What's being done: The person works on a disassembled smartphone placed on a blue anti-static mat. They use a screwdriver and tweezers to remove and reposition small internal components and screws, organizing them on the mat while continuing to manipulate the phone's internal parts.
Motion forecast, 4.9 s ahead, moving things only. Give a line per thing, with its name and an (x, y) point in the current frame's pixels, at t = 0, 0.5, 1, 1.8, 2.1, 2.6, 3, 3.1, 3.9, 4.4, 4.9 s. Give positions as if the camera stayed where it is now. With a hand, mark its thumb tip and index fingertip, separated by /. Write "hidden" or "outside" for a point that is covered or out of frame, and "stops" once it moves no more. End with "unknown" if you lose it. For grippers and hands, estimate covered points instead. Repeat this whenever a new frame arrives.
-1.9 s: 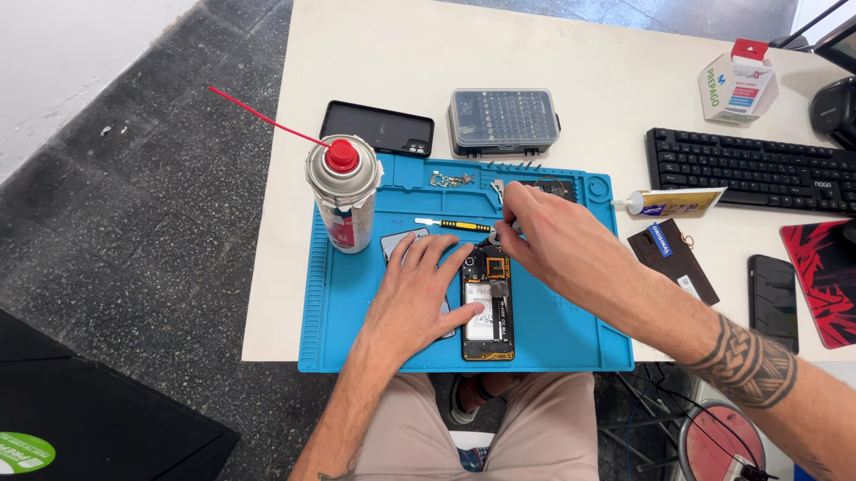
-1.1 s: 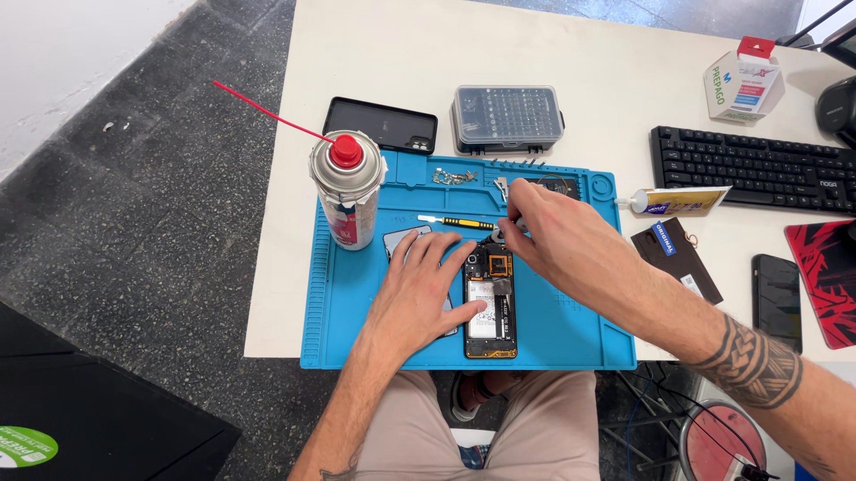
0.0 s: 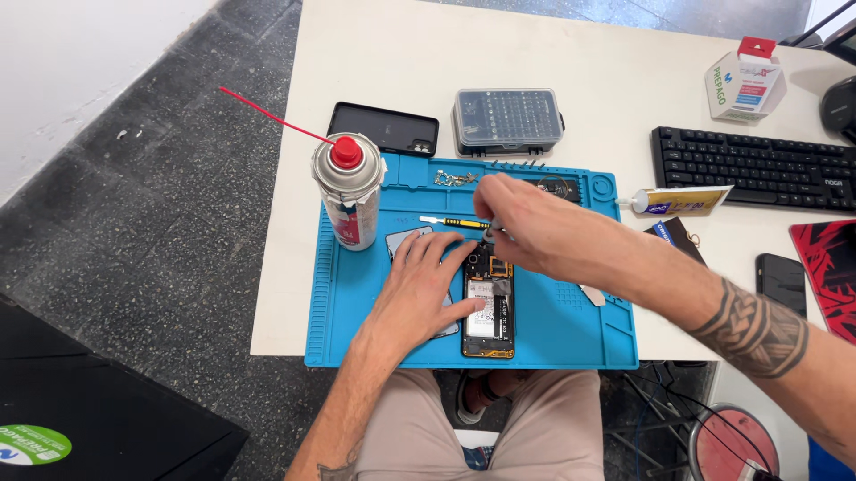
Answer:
left hand: (477, 303)/(474, 245) (477, 311)/(470, 240) (457, 258)/(478, 226) (503, 246)/(491, 235) (502, 254)/(489, 219) (475, 289)/(468, 243) (471, 294)/(457, 254) (471, 295)/(458, 253) (471, 296)/(458, 255) (471, 295)/(462, 249) (471, 293)/(466, 247)

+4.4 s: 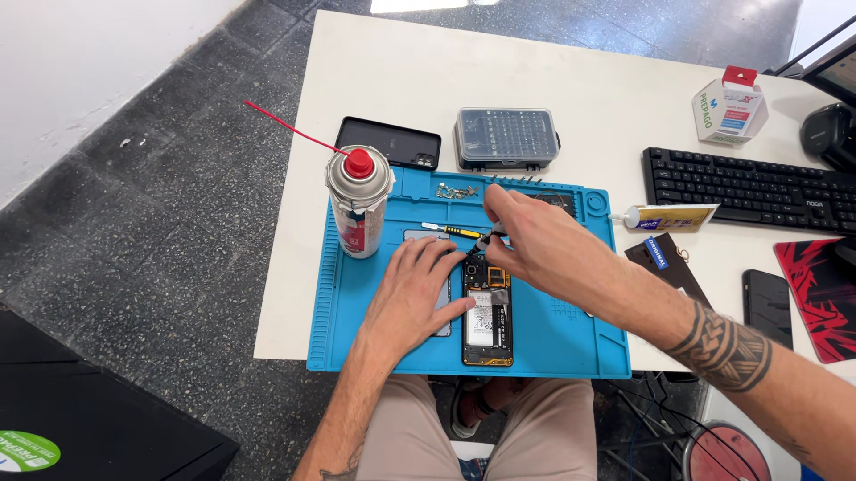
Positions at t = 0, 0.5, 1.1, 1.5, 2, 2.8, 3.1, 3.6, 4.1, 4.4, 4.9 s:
black and silver precision screwdriver: (494, 231) (491, 238) (481, 237) (475, 239) (482, 232) (489, 230) (486, 233) stops
right hand: (488, 234)/(491, 226) (489, 236)/(492, 239) (480, 240)/(473, 232) (473, 237)/(472, 226) (478, 235)/(482, 221) (495, 237)/(492, 225) (483, 244)/(479, 230) stops

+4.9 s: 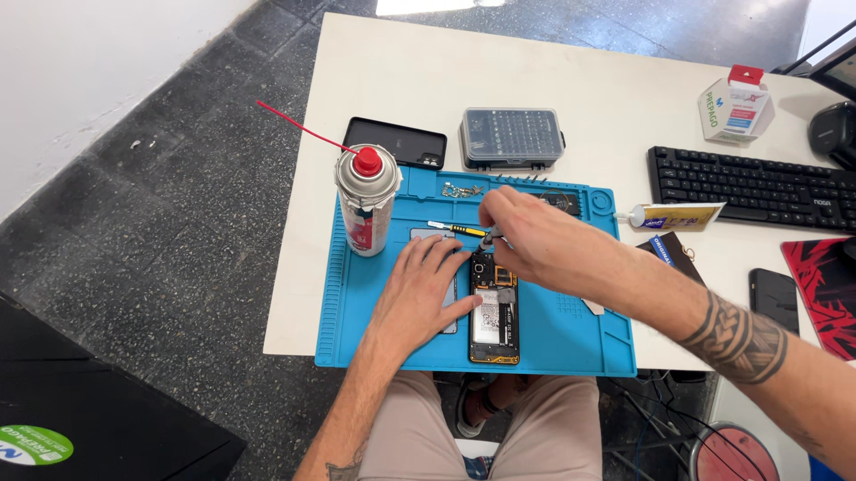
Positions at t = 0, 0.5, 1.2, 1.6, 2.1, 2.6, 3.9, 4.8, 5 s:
right hand: (495, 239)/(491, 228) (494, 243)/(498, 241) (494, 242)/(499, 242) (496, 242)/(503, 241) (486, 224)/(509, 228) (495, 244)/(494, 232) (484, 245)/(491, 229) (493, 248)/(494, 231) (493, 253)/(492, 238)

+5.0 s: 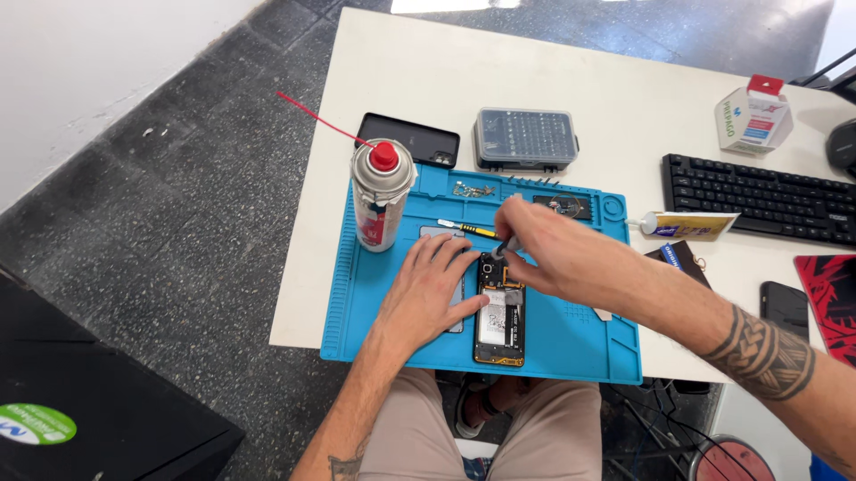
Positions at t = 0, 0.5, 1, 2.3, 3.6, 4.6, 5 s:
black and silver precision screwdriver: (510, 244) (513, 241) (522, 243) (498, 257) stops
right hand: (504, 253)/(504, 238) (499, 250)/(506, 232) (508, 246)/(520, 250) (504, 236)/(522, 246) (506, 267)/(500, 251) stops

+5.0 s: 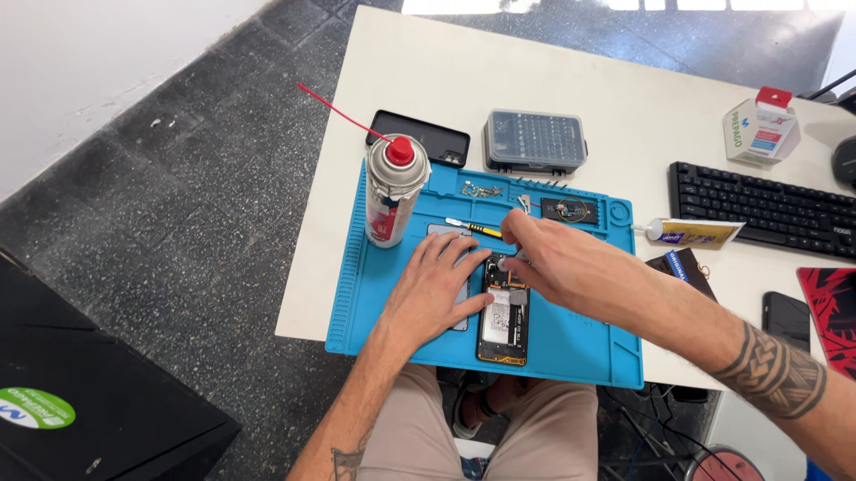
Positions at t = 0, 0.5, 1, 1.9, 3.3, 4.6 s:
black and silver precision screwdriver: (512, 257) (535, 255) (678, 207) (627, 253) hidden (505, 258)
left hand: (492, 297)/(488, 255) (491, 299)/(488, 254) (481, 282)/(485, 252) (484, 289)/(486, 252) (490, 302)/(489, 255) (494, 301)/(490, 254)
right hand: (513, 264)/(513, 251) (520, 266)/(535, 255) (676, 213)/(688, 205) (619, 261)/(619, 254) (500, 271)/(513, 277) (513, 266)/(512, 259)

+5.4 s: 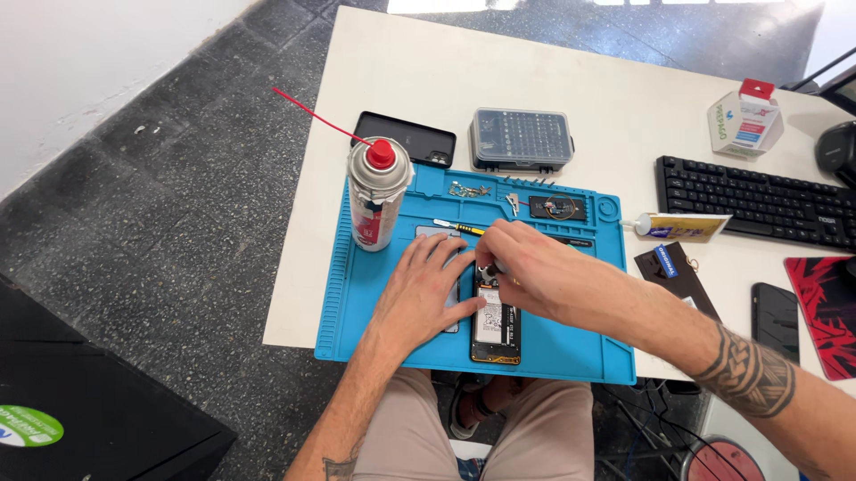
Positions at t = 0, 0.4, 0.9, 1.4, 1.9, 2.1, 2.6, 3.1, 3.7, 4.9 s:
black and silver precision screwdriver: (495, 269) (497, 263) (495, 269) (499, 267) (510, 260) (536, 260) (541, 267) (541, 267) (537, 264) (574, 302)
left hand: (485, 304)/(476, 257) (483, 303)/(479, 255) (484, 302)/(480, 255) (492, 327)/(480, 255) (493, 334)/(482, 255) (494, 335)/(481, 254) (496, 333)/(481, 255) (496, 332)/(481, 254) (494, 331)/(480, 254) (490, 320)/(480, 253)
right hand: (494, 276)/(494, 269) (501, 267)/(498, 263) (497, 276)/(493, 268) (503, 278)/(498, 268) (506, 269)/(506, 263) (528, 267)/(536, 265) (531, 271)/(540, 273) (531, 271)/(541, 269) (535, 271)/(537, 267) (557, 289)/(554, 291)

